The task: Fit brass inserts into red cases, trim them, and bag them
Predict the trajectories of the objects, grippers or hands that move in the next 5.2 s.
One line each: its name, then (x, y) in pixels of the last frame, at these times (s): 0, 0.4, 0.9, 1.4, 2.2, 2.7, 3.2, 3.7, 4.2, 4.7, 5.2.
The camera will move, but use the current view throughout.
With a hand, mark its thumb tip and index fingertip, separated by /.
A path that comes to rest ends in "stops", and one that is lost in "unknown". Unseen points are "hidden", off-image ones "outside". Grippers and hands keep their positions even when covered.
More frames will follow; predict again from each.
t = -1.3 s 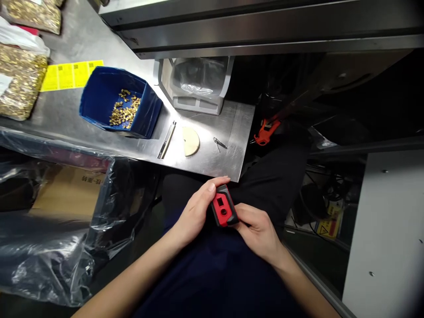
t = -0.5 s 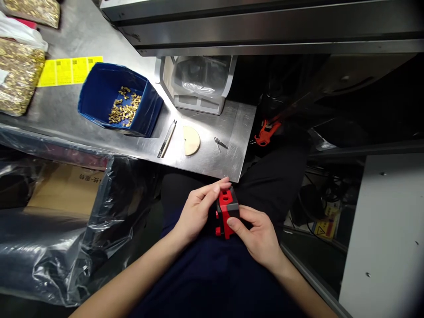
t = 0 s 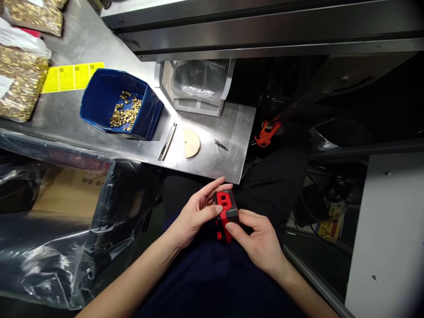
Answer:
red and black plastic case: (226, 213) (227, 213) (227, 214) (229, 214) (225, 203) (223, 198) (223, 201) (229, 205) (202, 188) (177, 234) (193, 239)
cream half-round pad: (191, 143) (191, 143) (191, 143) (191, 143) (191, 143) (191, 143) (191, 143) (191, 143) (191, 143) (188, 140) (229, 211)
left hand: (225, 209)/(226, 180) (234, 230)/(232, 187) (235, 222)/(234, 191) (234, 221)/(234, 189) (226, 186)/(230, 177) (230, 214)/(231, 192) (213, 183)/(225, 182) (201, 180)/(215, 182) (180, 186)/(194, 166) (178, 214)/(189, 201) (183, 211)/(200, 198)
right hand: (228, 223)/(223, 229) (237, 215)/(232, 208) (233, 225)/(226, 202) (252, 228)/(248, 220) (228, 205)/(229, 221) (232, 194)/(223, 206) (227, 202)/(226, 210) (246, 194)/(236, 194) (219, 191)/(211, 185) (180, 148)/(193, 131) (221, 219)/(218, 210)

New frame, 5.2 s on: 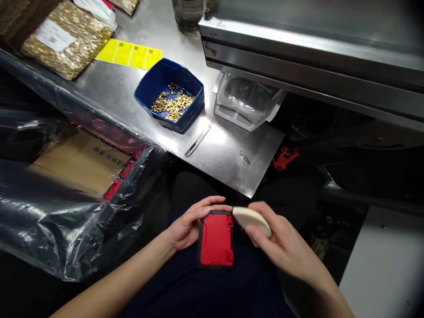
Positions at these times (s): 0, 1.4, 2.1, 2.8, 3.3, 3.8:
red and black plastic case: (216, 238) (226, 239) (226, 238) (225, 238) (221, 237) (219, 233)
cream half-round pad: (251, 221) (224, 250) (228, 243) (226, 249) (235, 238) (219, 230)
left hand: (211, 209)/(225, 201) (234, 211)/(245, 225) (237, 210)/(246, 223) (236, 209)/(246, 221) (232, 208)/(242, 219) (228, 206)/(239, 216)
right hand: (249, 226)/(245, 217) (238, 263)/(241, 261) (241, 254)/(246, 257) (238, 257)/(240, 257) (238, 244)/(239, 246) (231, 243)/(231, 241)

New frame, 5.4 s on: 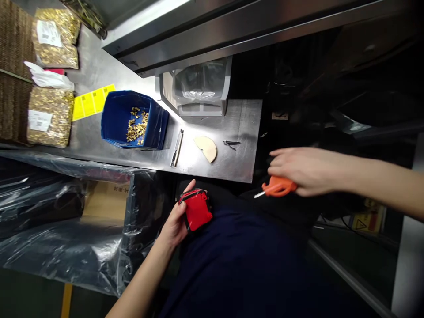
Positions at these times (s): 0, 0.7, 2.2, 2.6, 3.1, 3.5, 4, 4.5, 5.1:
red and black plastic case: (197, 209) (204, 226) (202, 196) (242, 217) (228, 172) (238, 170) stops
orange air blow gun: (279, 185) (252, 205) (274, 127) (277, 123) stops
small clear plastic bag: hidden hidden hidden hidden hidden hidden (196, 81) (248, 175) (275, 181)
left hand: (186, 201)/(192, 184) (205, 245)/(209, 194) (191, 183)/(221, 176) (234, 235)/(243, 188) (198, 80)/(196, 83) unknown
right hand: (289, 183)/(277, 183) (254, 221)/(270, 217) (279, 127)/(276, 124) (259, 205)/(241, 199) (222, 180)/(223, 182) (240, 187)/(240, 183) (265, 182)/(254, 185) (254, 175)/(241, 180) (291, 189)/(303, 212)

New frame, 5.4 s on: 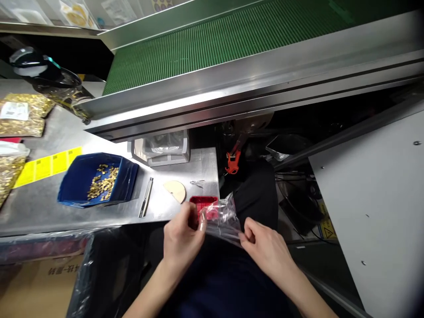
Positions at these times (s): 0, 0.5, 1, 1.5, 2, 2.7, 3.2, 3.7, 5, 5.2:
red and black plastic case: (204, 208) (204, 208) (206, 207) (209, 245) (216, 212) (214, 212) (220, 220) (218, 206) (194, 255) (192, 248)
small clear plastic bag: (222, 221) (193, 256) (195, 241) (204, 228) (203, 204) (209, 205) (215, 211) (219, 200) (200, 252) (203, 245)
left hand: (204, 220)/(202, 225) (186, 265)/(177, 260) (179, 243)/(177, 260) (192, 223)/(184, 243) (195, 211)/(198, 212) (202, 208)/(205, 206) (214, 219)/(218, 215) (218, 222)/(219, 222) (185, 243)/(198, 235) (186, 235)/(196, 234)
right hand: (240, 237)/(244, 244) (223, 217)/(219, 215) (221, 215)/(215, 211) (231, 249)/(224, 251) (230, 216)/(226, 216) (226, 224)/(221, 221) (226, 231)/(224, 227) (227, 215)/(225, 209) (211, 232)/(211, 233) (221, 223)/(218, 224)

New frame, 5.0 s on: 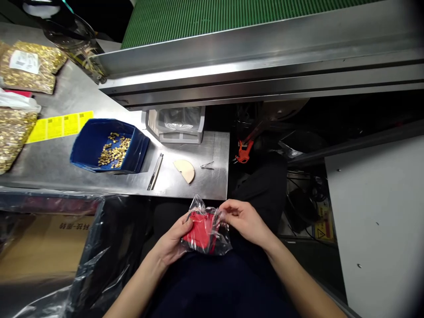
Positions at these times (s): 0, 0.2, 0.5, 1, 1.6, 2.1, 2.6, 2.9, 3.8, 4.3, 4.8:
red and black plastic case: (201, 231) (197, 225) (199, 222) (209, 239) (203, 235) (199, 236) (201, 239) (200, 240) (202, 233) (203, 227) (198, 226)
small clear plastic bag: (207, 230) (208, 224) (206, 221) (209, 237) (206, 232) (199, 229) (198, 236) (200, 238) (201, 232) (203, 226) (198, 225)
left hand: (193, 219)/(204, 214) (192, 212)/(201, 213) (195, 211)/(204, 213) (200, 231)/(209, 203) (189, 224)/(216, 208) (200, 212)/(208, 208) (200, 213)/(204, 219) (203, 221)/(208, 211) (202, 216)/(209, 201) (193, 223)/(194, 197) (197, 221)/(202, 206)
right hand: (220, 213)/(218, 214) (229, 206)/(226, 207) (213, 242)/(206, 205) (213, 208)/(212, 211) (221, 232)/(215, 194) (213, 212)/(215, 205) (206, 219)/(200, 215) (209, 215)/(213, 220) (212, 216)/(208, 219) (207, 225)/(208, 232) (209, 235)/(209, 240)

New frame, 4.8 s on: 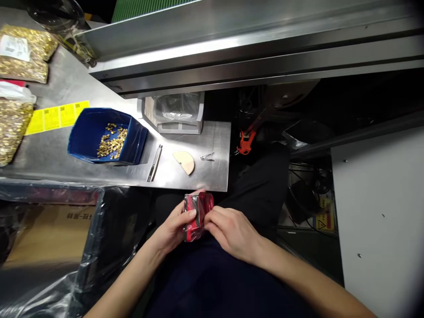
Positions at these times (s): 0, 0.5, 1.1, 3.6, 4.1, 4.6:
red and black plastic case: (197, 216) (216, 208) (225, 231) hidden hidden hidden
small clear plastic bag: (197, 216) (216, 207) (228, 233) hidden hidden hidden
left hand: (196, 212)/(201, 197) (193, 197)/(202, 192) (222, 244)/(222, 221) (109, 137)/(107, 138) (111, 133)/(107, 134) (97, 139)/(109, 144)
right hand: (209, 225)/(208, 230) (221, 189)/(220, 194) (215, 222)/(213, 215) unknown

